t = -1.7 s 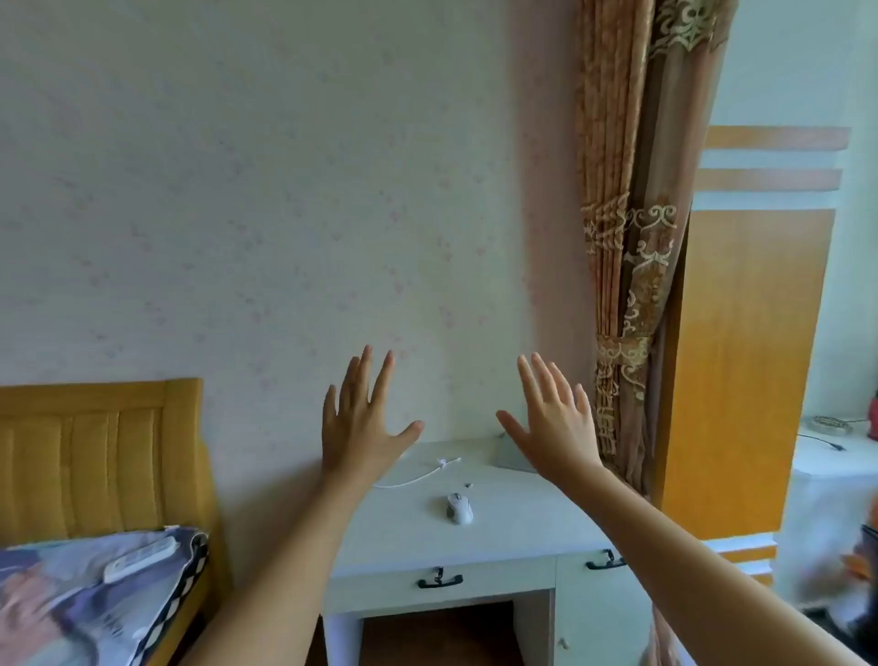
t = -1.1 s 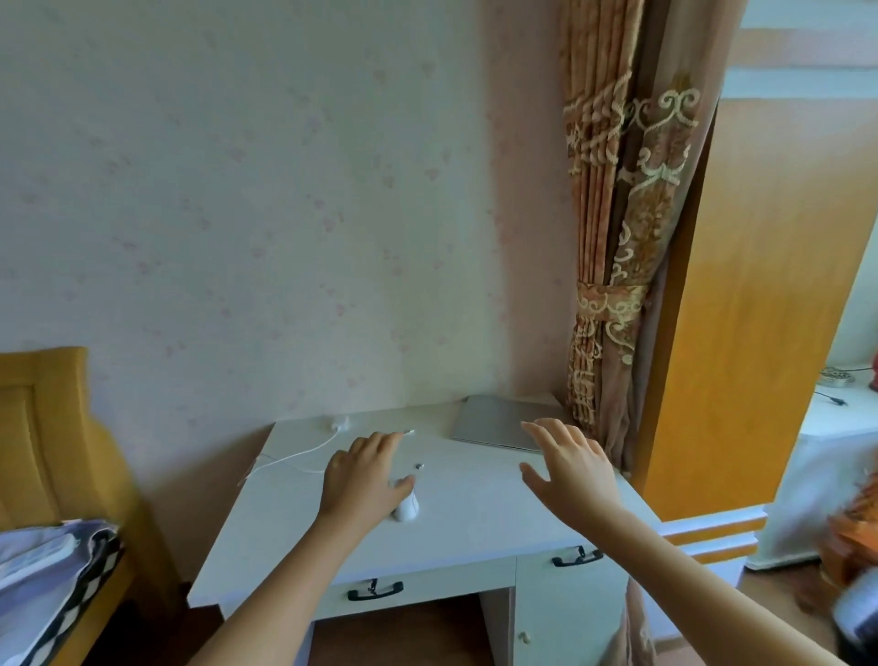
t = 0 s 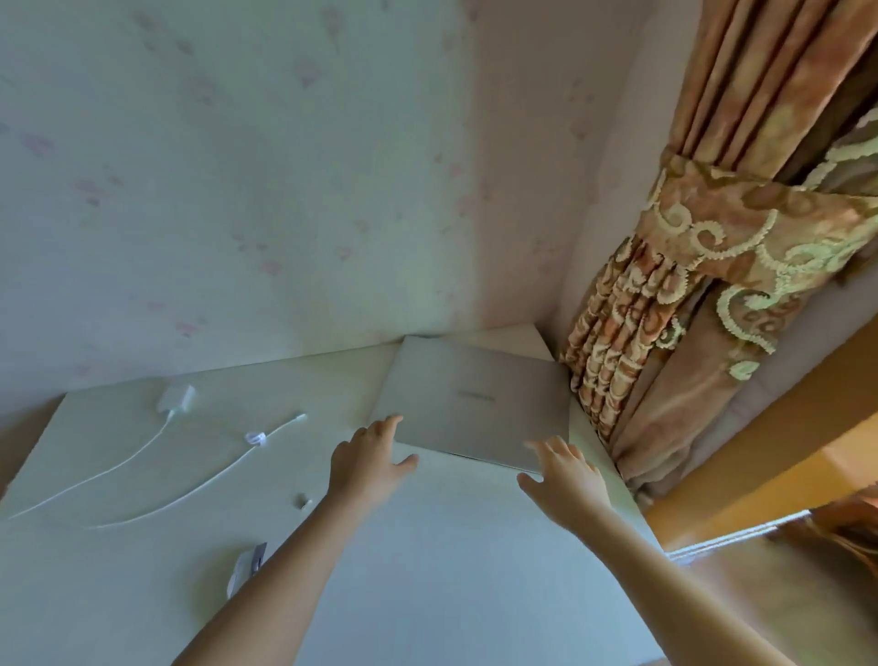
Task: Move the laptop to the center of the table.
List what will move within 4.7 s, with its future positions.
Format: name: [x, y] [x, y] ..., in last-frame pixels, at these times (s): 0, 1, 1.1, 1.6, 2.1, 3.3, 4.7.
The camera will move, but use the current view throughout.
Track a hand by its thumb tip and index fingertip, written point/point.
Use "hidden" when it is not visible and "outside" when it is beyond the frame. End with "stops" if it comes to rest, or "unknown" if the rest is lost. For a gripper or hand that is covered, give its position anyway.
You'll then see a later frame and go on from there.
silver Huawei laptop: [473, 401] [475, 407] [474, 408] [452, 423] [405, 414] [92, 664] [133, 653]
left hand: [417, 449]/[397, 410] [436, 401]/[395, 370] [432, 399]/[392, 369] [411, 405]/[371, 374] [354, 401]/[309, 376] outside outside
right hand: [520, 472]/[525, 440] [495, 420]/[537, 384] [493, 421]/[535, 385] [477, 429]/[509, 398] [447, 398]/[467, 377] [112, 660]/[150, 609] [129, 663]/[168, 605]

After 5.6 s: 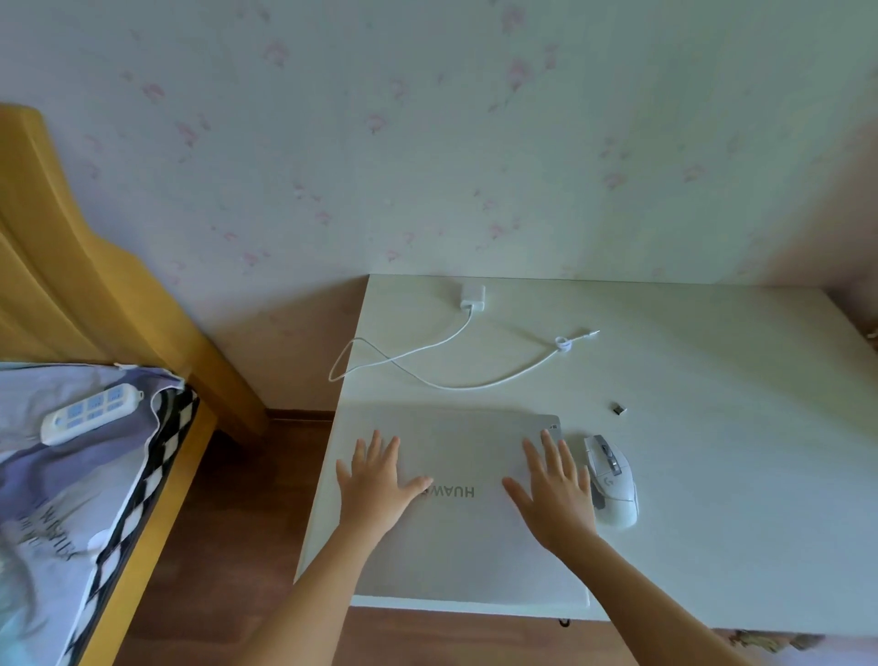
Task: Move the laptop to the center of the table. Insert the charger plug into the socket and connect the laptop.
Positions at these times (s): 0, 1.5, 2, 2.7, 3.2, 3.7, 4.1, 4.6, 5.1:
white charger with cable: [472, 297] [474, 295] [444, 286] [257, 289] [9, 315] outside outside [17, 338] [74, 401]
left hand: [430, 472]/[396, 429] [482, 304]/[487, 288] [453, 299]/[463, 273] [276, 296]/[212, 242] outside outside outside outside [72, 398]/[73, 392]
right hand: [507, 475]/[529, 435] [536, 338]/[554, 334] [517, 305]/[512, 293] [257, 287]/[265, 261] outside outside outside outside [59, 395]/[69, 394]

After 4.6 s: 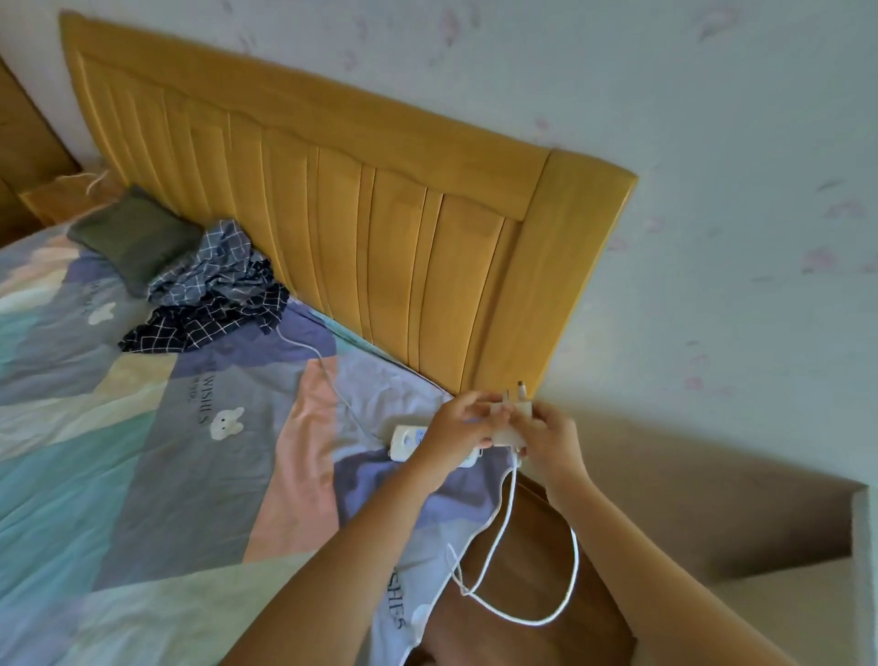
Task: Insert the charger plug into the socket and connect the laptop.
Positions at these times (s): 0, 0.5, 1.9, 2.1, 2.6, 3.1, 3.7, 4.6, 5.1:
white charger with cable: [509, 423] [444, 444] [403, 451] [409, 452] [410, 455] [415, 461] [426, 444] [500, 497] [534, 573]
white and blue power strip: [418, 444] [418, 444] [438, 450] [438, 451] [434, 452] [437, 453] [438, 446] stops
left hand: [510, 413]/[508, 399] [459, 453]/[448, 435] [412, 445]/[404, 439] [419, 444]/[407, 439] [422, 447]/[417, 444] [424, 448]/[422, 445] [496, 420]/[503, 432] [752, 592]/[786, 587] outside
right hand: [506, 408]/[506, 420] [444, 439]/[449, 440] [475, 442]/[469, 442] [469, 441]/[463, 442] [459, 447]/[455, 446] [457, 453]/[451, 451] [499, 432]/[493, 423] [751, 621]/[752, 586] outside

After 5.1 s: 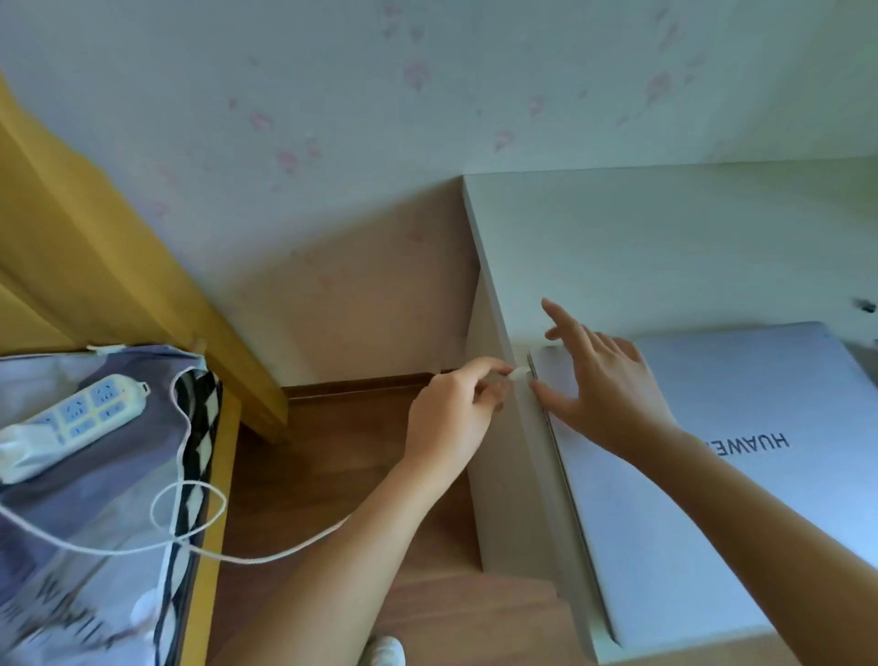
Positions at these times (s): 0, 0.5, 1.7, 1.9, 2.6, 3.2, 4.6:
white charger with cable: [25, 450] [103, 441] [119, 435] [111, 440] [332, 511] [360, 491] [361, 495]
right hand: [530, 381]/[549, 299] [528, 382]/[534, 349] [528, 382]/[532, 351] [527, 382]/[532, 350] [533, 385]/[520, 354] [533, 327]/[549, 339] [531, 331]/[527, 351]

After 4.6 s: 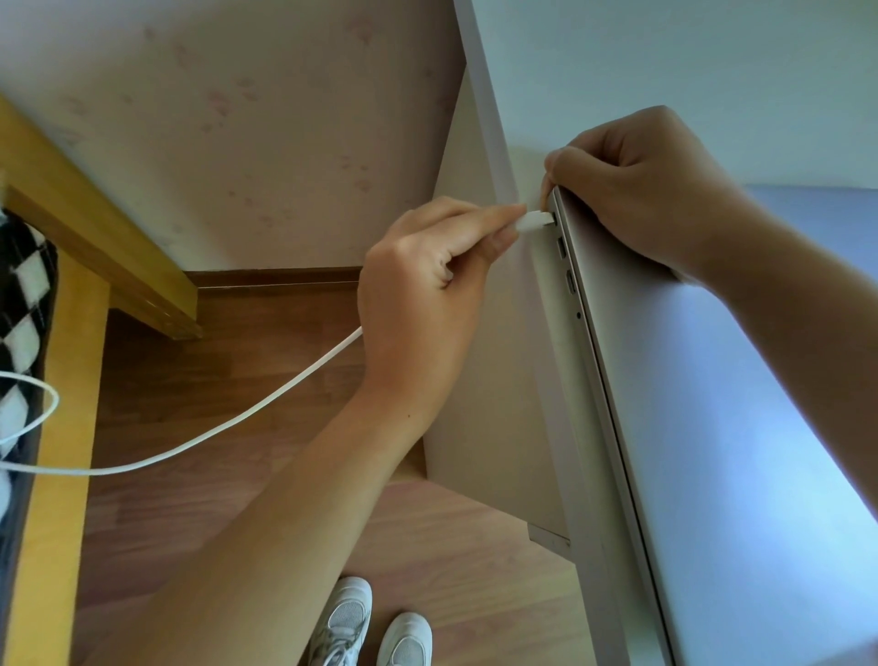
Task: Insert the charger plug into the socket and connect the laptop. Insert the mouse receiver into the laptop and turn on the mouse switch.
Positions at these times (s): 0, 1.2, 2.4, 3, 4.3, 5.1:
silver Huawei laptop: [761, 453] [761, 453] [761, 453] [761, 453] [761, 453] [843, 308]
left hand: [505, 224]/[512, 201] [547, 219]/[542, 208] outside outside outside outside
right hand: [557, 153]/[540, 196] [574, 151]/[558, 190] outside outside outside outside

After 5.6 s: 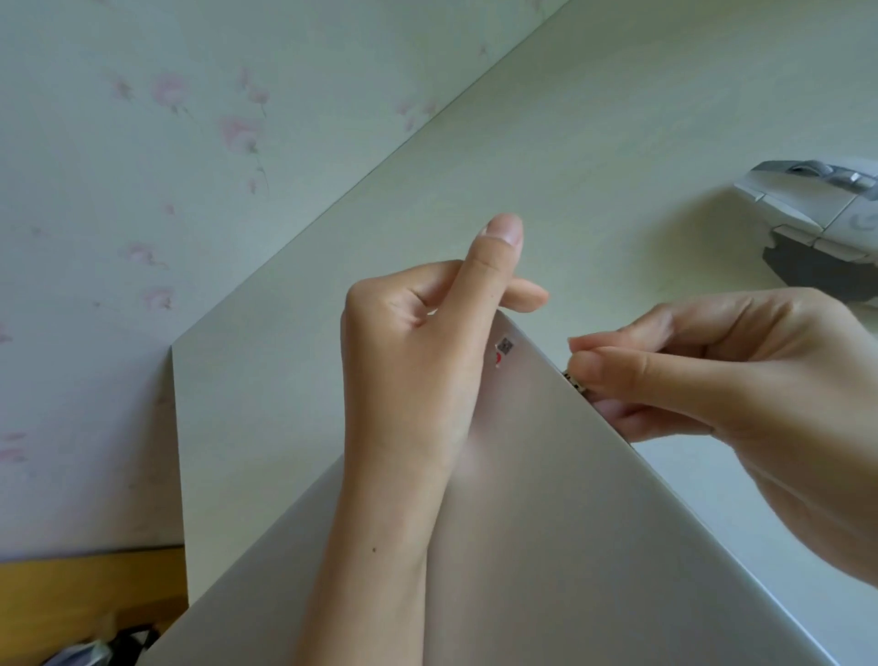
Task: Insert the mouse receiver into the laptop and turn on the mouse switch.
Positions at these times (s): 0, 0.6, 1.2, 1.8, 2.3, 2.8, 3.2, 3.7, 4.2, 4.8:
silver Huawei laptop: [501, 556] [506, 544] [512, 556] [598, 638] stops
white wireless mouse: [819, 227] [819, 227] [819, 227] [819, 227] [795, 219] [732, 275] [727, 318] [756, 337] [776, 333] [827, 325]
small USB mouse receiver: [576, 380] [566, 374] [564, 377] [610, 405] [610, 405] hidden hidden hidden hidden hidden
left hand: [509, 213]/[540, 291] [489, 201]/[533, 288] [504, 199]/[542, 275] [581, 264]/[579, 303] [601, 315]/[543, 273] [731, 295]/[653, 206] [774, 297]/[690, 188] [782, 308]/[740, 234] [778, 299]/[729, 193] [766, 281]/[720, 191]
right hand: [583, 389]/[573, 373] [585, 386]/[566, 394] [577, 377]/[565, 400] [697, 345]/[679, 308] [786, 256]/[764, 188] [761, 203]/[721, 166] [760, 253]/[668, 226] [774, 256]/[682, 229] [787, 243]/[703, 224] [872, 240]/[823, 192]

